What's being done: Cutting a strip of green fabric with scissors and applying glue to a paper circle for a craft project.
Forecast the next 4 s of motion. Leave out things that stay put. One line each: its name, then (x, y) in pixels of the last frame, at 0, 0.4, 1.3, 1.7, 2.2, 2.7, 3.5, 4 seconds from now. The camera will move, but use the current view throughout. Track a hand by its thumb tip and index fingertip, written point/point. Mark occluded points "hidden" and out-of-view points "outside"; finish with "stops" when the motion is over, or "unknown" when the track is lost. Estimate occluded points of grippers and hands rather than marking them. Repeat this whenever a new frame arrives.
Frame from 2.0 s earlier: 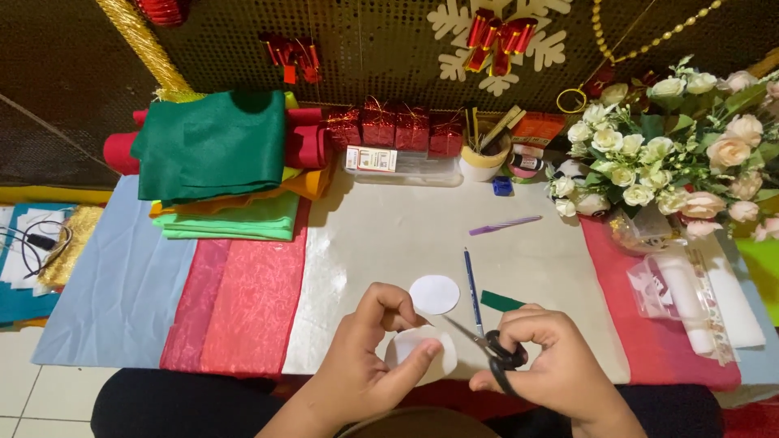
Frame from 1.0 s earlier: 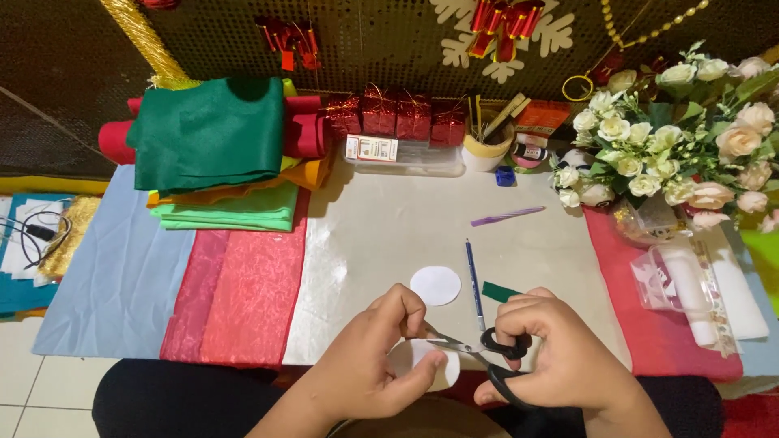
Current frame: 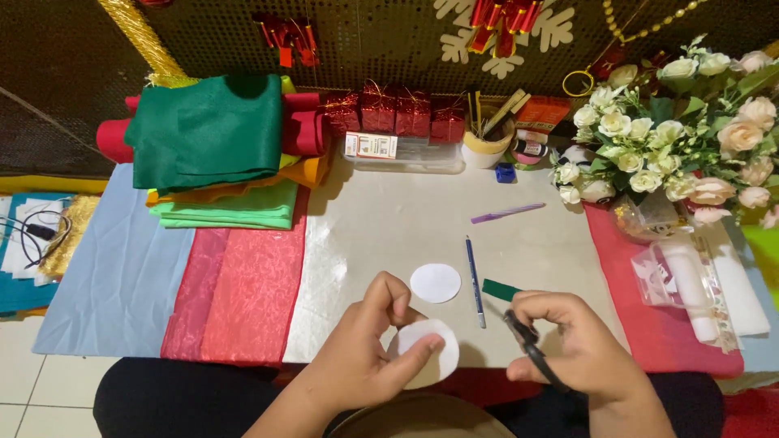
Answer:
black-handled scissors: (523, 337) (505, 317) (521, 293) (517, 294) (517, 290) (520, 292) (516, 297) (510, 290)
white circle cutout: (426, 352) (431, 335) (433, 289) (438, 295) (438, 301) (445, 312) (439, 312) (434, 301)
left hand: (437, 338)/(400, 320) (437, 317)/(438, 276) (422, 303)/(398, 258) (419, 296)/(417, 266) (416, 294)/(408, 248) (423, 305)/(414, 252) (424, 316)/(416, 261) (416, 302)/(420, 272)
right hand: (500, 371)/(541, 345) (453, 332)/(487, 305) (466, 304)/(502, 280) (468, 298)/(498, 283) (472, 296)/(475, 292) (468, 293)/(474, 297) (466, 305)/(496, 279) (463, 301)/(491, 279)

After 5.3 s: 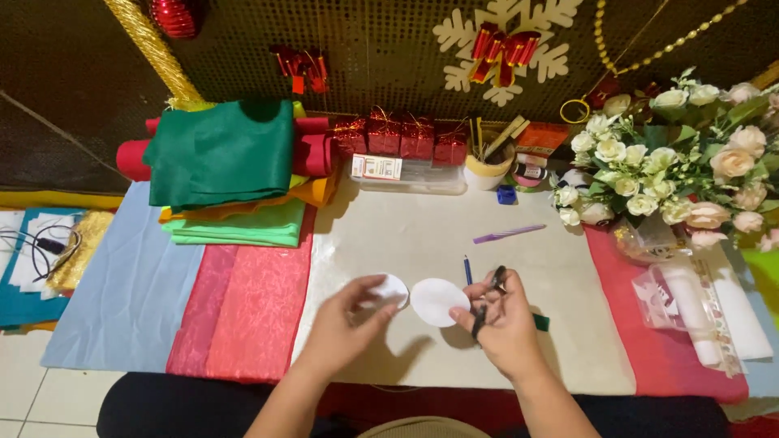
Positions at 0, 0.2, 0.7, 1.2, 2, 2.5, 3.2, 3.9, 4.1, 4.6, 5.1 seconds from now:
black-handled scissors: (488, 299) (494, 308) (494, 307) (512, 315) (505, 332) (488, 321) (487, 321) (500, 310) (513, 312) (517, 299) (493, 326)
white circle cutout: (439, 302) (434, 310) (441, 327) (443, 295) (442, 297) (415, 348) (423, 280) (411, 227) (411, 226) (471, 314) (446, 319)
left hand: (392, 310)/(384, 279) (416, 322)/(404, 281) (419, 333)/(413, 289) (390, 301)/(413, 303) (407, 319)/(411, 283) (414, 342)/(422, 291) (407, 315)/(394, 282) (407, 286)/(405, 260) (413, 278)/(407, 249) (406, 369)/(444, 339) (438, 403)/(440, 358)
right hand: (454, 313)/(483, 287) (455, 324)/(486, 294) (449, 323)/(480, 294) (464, 316)/(493, 300) (456, 326)/(489, 316) (445, 331)/(471, 309) (448, 325)/(472, 313) (470, 309)/(499, 300) (481, 312)/(511, 302) (498, 298)/(476, 293) (454, 329)/(481, 313)

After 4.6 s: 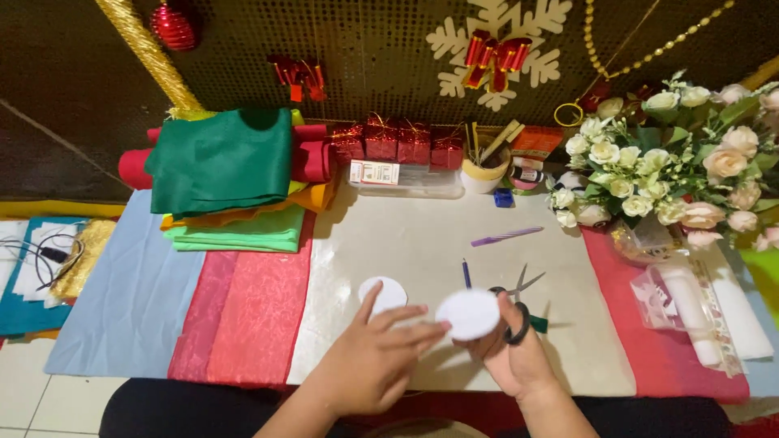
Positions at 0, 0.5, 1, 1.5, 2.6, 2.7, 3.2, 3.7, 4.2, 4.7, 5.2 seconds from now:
black-handled scissors: (515, 299) (491, 326) (481, 332) (479, 333) (468, 302) (456, 290) (460, 282) (507, 273) (555, 290) (549, 289) (549, 285)
white circle cutout: (467, 314) (443, 319) (430, 344) (425, 334) (422, 299) (411, 301) (411, 300) (386, 303) (391, 299) (396, 300) (403, 298)
left hand: (404, 369)/(441, 339) (435, 401)/(437, 357) (415, 372)/(424, 329) (420, 362)/(396, 307) (374, 336)/(372, 301) (375, 338)/(372, 307) (392, 333)/(381, 296) (373, 307)/(372, 306) (375, 301)/(366, 285) (378, 299)/(371, 290) (388, 304)/(382, 289)
right hand: (496, 299)/(474, 294) (452, 330)/(478, 314) (444, 338)/(472, 318) (440, 336)/(466, 322) (440, 308)/(463, 293) (428, 302)/(451, 287) (433, 294)/(456, 282) (477, 293)/(505, 262) (548, 323)/(571, 281) (552, 298)/(572, 275) (552, 324)/(563, 308)

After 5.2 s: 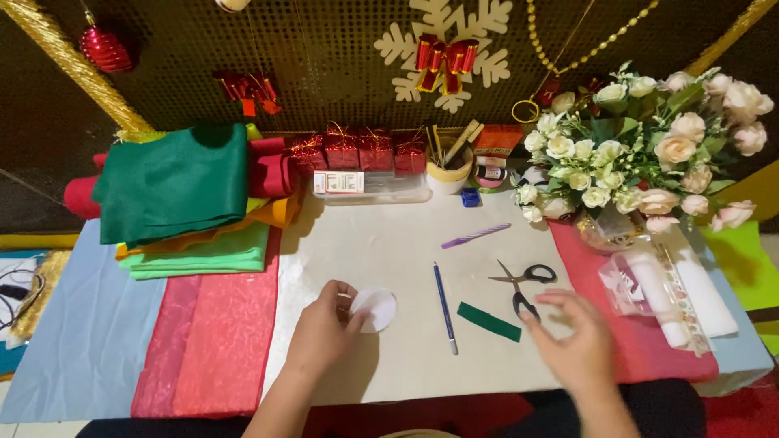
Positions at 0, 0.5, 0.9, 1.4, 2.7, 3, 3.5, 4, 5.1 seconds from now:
white circle cutout: (374, 309) (415, 330) (416, 333) (414, 344) (369, 311) (378, 317) (404, 312) stops
blue pencil: (446, 308) (446, 308) (446, 308) (446, 308) (491, 293) (532, 287) (536, 284) (474, 303) (456, 333)
green fabric strip: (489, 322) (489, 322) (489, 322) (489, 322) (489, 322) (489, 322) (489, 322) (464, 317) (413, 338)
left hand: (360, 316)/(354, 301) (401, 332)/(398, 317) (402, 330)/(399, 341) (404, 334)/(407, 328) (361, 320)/(349, 290) (371, 322)/(356, 298) (455, 391)/(422, 310) (439, 413)/(423, 324) (415, 404)/(400, 356)
right hand: (524, 321)/(534, 304) (426, 331)/(449, 310) (425, 334)/(438, 311) (419, 338)/(426, 320) (505, 320)/(490, 306) (539, 330)/(543, 294) (572, 294)/(551, 289) (476, 333)/(478, 318) (439, 340)/(447, 337)

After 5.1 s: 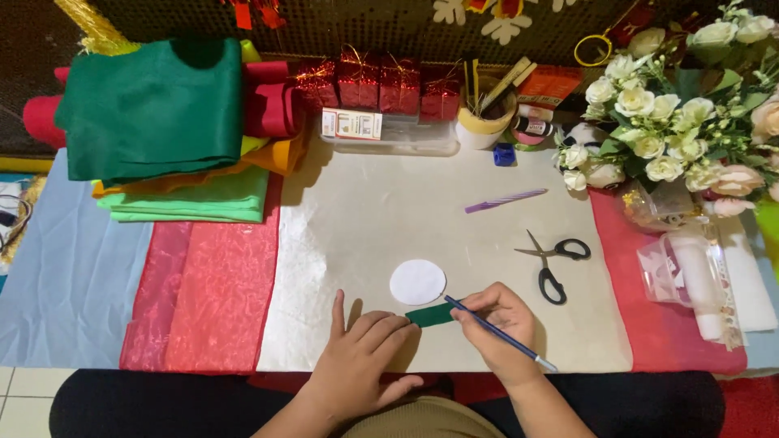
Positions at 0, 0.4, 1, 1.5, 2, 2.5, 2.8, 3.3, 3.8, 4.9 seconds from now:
blue pencil: (500, 333) (479, 349) (468, 355) (470, 359) (481, 354) (475, 353) (473, 356) (468, 357) (466, 355) (488, 360)
left hand: (425, 380)/(412, 327) (417, 359)/(404, 328) (414, 363)/(407, 331) (416, 370)/(408, 331) stops
right hand: (455, 313)/(466, 312) (435, 334)/(444, 336) (432, 335)/(440, 336) (433, 337)/(440, 338) (437, 334)/(443, 330) (434, 333)/(443, 335) (433, 333)/(443, 336) (431, 336)/(438, 337) (433, 339)/(443, 341) (438, 337)/(448, 338)

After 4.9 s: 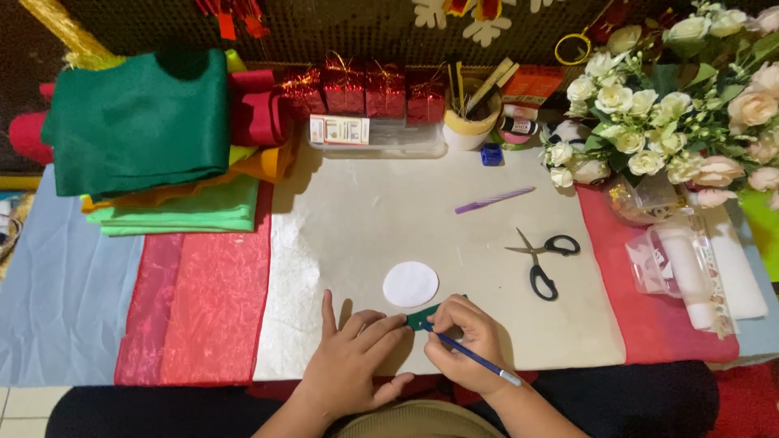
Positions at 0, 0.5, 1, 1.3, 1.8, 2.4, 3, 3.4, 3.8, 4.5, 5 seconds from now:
blue pencil: (473, 356) (476, 358) (478, 275) (477, 255) stops
black thread spool: (519, 125) (519, 125) (519, 125) (519, 125) (520, 138) (423, 320) (404, 275) (416, 269) (421, 271) (426, 320) (421, 320)
left hand: (413, 376)/(405, 331) (413, 374)/(404, 333) (413, 376)/(406, 332) (414, 374)/(408, 330) (414, 371)/(408, 329) (365, 323)/(365, 316) (366, 322)/(368, 315) (376, 331)/(391, 301) (375, 330)/(391, 301) (379, 336)/(393, 328) (387, 332)/(398, 332)
right hand: (432, 336)/(443, 336) (434, 336)/(442, 336) (510, 274)/(490, 261) (515, 156)/(505, 148) (506, 147)/(513, 134) (421, 335)/(420, 313) (403, 290)/(401, 270) (411, 284)/(412, 265) (418, 285)/(419, 268) (423, 336)/(420, 313) (421, 334)/(417, 312)

